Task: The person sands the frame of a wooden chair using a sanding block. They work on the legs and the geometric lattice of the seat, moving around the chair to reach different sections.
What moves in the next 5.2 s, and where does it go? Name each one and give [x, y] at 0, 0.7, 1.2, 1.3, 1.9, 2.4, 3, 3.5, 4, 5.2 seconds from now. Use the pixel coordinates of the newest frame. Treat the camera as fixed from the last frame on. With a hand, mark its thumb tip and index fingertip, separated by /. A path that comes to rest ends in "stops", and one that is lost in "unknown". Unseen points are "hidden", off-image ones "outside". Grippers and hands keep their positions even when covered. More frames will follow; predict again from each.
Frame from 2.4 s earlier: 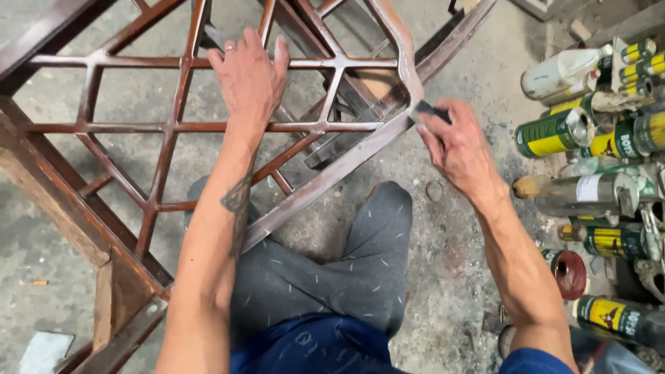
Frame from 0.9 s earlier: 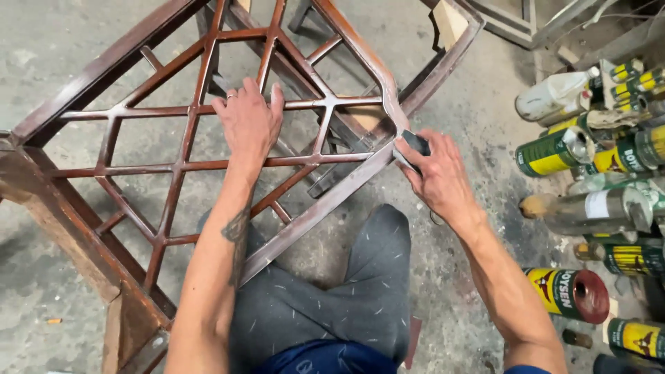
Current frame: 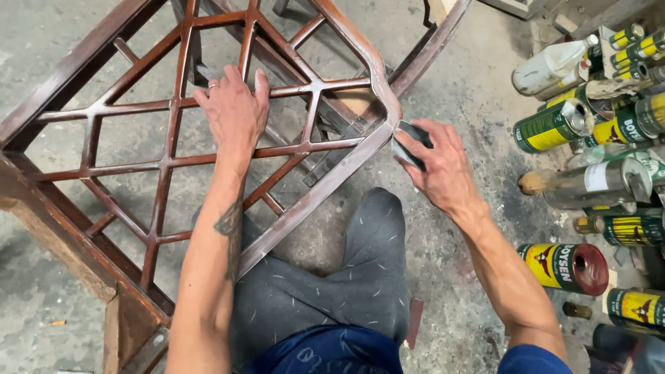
gray sanding pad: [412, 144] [443, 143] [429, 132] [433, 126] [372, 151] [374, 138] [375, 149] [381, 146] [390, 134] [376, 152]
right hand: [396, 158]/[394, 131] [444, 140]/[435, 131] [422, 124]/[431, 117] [427, 112]/[435, 105] [361, 178]/[377, 151] [375, 172]/[388, 138] [367, 183]/[376, 144] [379, 177]/[381, 140] [383, 166]/[395, 128] [370, 181]/[377, 146]

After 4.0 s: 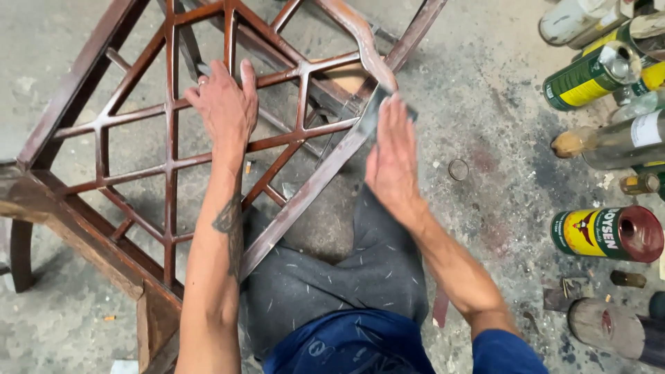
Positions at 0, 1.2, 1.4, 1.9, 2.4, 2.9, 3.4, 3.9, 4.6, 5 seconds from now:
wooden lattice-back chair frame: [170, 165] [167, 165] [170, 166] [170, 166] [169, 166] [169, 167] [176, 175] [184, 168] [177, 164] [178, 167]
gray sanding pad: [384, 112] [372, 133] [384, 114] [376, 124] [377, 130] [395, 97] [356, 134] [359, 72] [372, 96] [371, 93]
left hand: [245, 63]/[231, 79] [246, 62]/[232, 80] [247, 62]/[232, 79] [246, 63]/[232, 78] [244, 61]/[232, 79] [245, 63]/[229, 79] [336, 126]/[328, 81] [383, 100]/[389, 64] [416, 124]/[398, 76] [419, 111]/[390, 66]
right hand: [382, 147]/[389, 105] [371, 164]/[370, 127] [382, 146]/[387, 108] [378, 150]/[379, 120] [380, 159]/[370, 125] [405, 126]/[404, 84] [361, 139]/[360, 116] [354, 160]/[362, 137] [319, 175]/[339, 142] [316, 174]/[338, 142]

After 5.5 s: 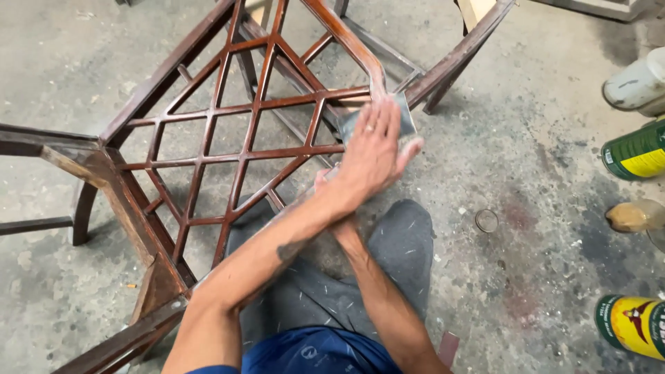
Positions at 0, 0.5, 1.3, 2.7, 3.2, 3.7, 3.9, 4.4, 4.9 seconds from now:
wooden lattice-back chair frame: [202, 160] [201, 162] [201, 160] [189, 169] [185, 166] stops
gray sanding pad: [377, 121] [367, 83] [374, 114] [407, 124] [414, 116] [396, 95] [404, 115] [390, 71] [383, 67]
left hand: [429, 147]/[400, 105] [407, 92]/[379, 58] [402, 144]/[398, 104] [359, 127]/[374, 130] [326, 107]/[298, 90] [325, 107]/[299, 104] stops
right hand: [320, 185]/[352, 163] [321, 184]/[355, 167] [324, 180]/[346, 167] [418, 119]/[414, 95] [387, 104]/[417, 100] [378, 79]/[402, 85] [383, 104]/[406, 107] [368, 62]/[385, 61] [362, 56]/[385, 56]

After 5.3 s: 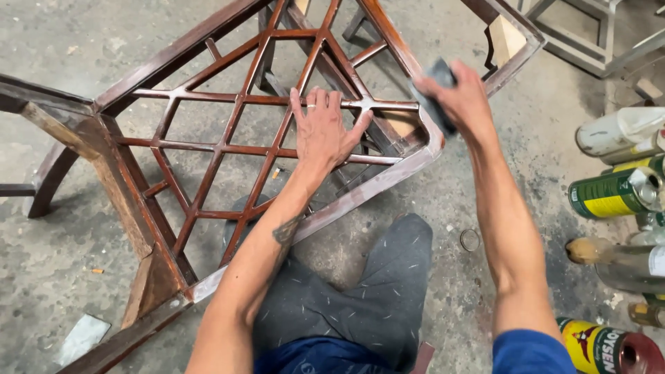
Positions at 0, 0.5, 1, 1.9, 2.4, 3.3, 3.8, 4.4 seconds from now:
wooden lattice-back chair frame: [220, 148] [219, 149] [223, 156] [259, 158] [253, 152] [260, 151] [261, 141] [254, 83]
gray sanding pad: [436, 95] [434, 90] [486, 140] [411, 81] [391, 50] [393, 40] [389, 34] [377, 40]
left hand: [371, 112]/[339, 106] [371, 113]/[338, 108] [374, 118]/[344, 96] [409, 129]/[435, 74] [391, 52]/[394, 56] [375, 55]/[408, 25] [386, 74]/[397, 40] [379, 65]/[398, 22]
right hand: [417, 79]/[437, 85] [414, 74]/[441, 81] [486, 122]/[493, 133] [425, 138]/[447, 120] [424, 145]/[443, 122] [426, 144]/[445, 121] [420, 144]/[440, 124] [417, 146]/[432, 128]

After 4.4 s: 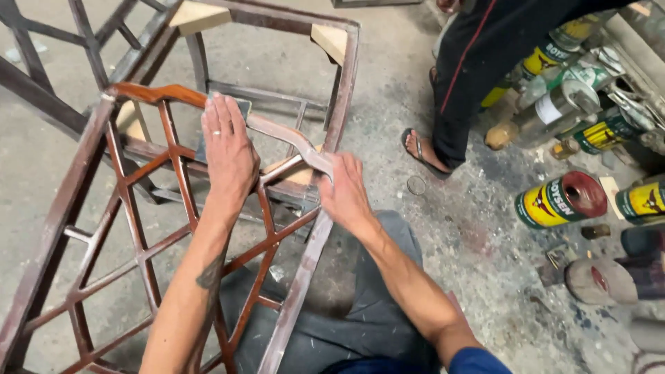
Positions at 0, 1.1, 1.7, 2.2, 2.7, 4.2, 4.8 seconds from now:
wooden lattice-back chair frame: [142, 257] [165, 312] stops
gray sanding pad: [224, 125] [258, 145] [251, 154] [230, 143] [223, 125] [183, 119] [214, 137]
left hand: [242, 140]/[229, 100] [253, 160]/[272, 119] [269, 175]/[280, 129] [236, 156]/[258, 119] [214, 160]/[234, 109] [188, 136]/[203, 94] [233, 141]/[239, 109]

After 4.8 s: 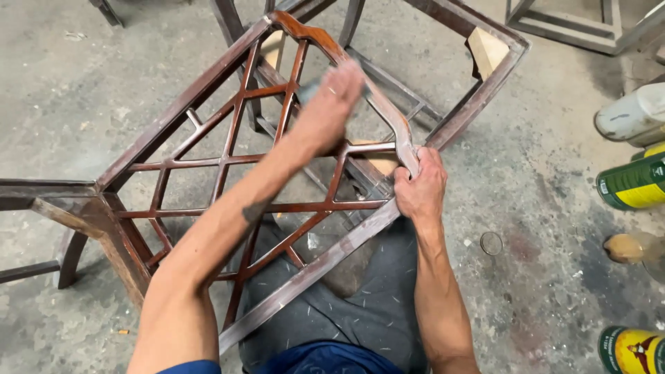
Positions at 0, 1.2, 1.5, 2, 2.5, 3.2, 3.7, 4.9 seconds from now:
wooden lattice-back chair frame: [213, 211] [210, 213] [209, 216] [203, 221] [199, 220] [210, 212] stops
gray sanding pad: [330, 88] [357, 118] [310, 42] [294, 114] [357, 153] [432, 160] [420, 146] [423, 157]
left hand: [344, 101]/[365, 73] [343, 136]/[390, 94] [301, 66]/[330, 14] [293, 122]/[289, 96] [362, 166]/[357, 139] [335, 107]/[306, 77] [333, 107]/[308, 82] [332, 107]/[310, 87]
right hand: [403, 170]/[410, 164] [406, 170]/[411, 161] [407, 169]/[413, 166] [393, 153]/[396, 113] [430, 184]/[443, 155] [421, 170]/[430, 126] [400, 137]/[413, 137] [404, 149]/[409, 145]

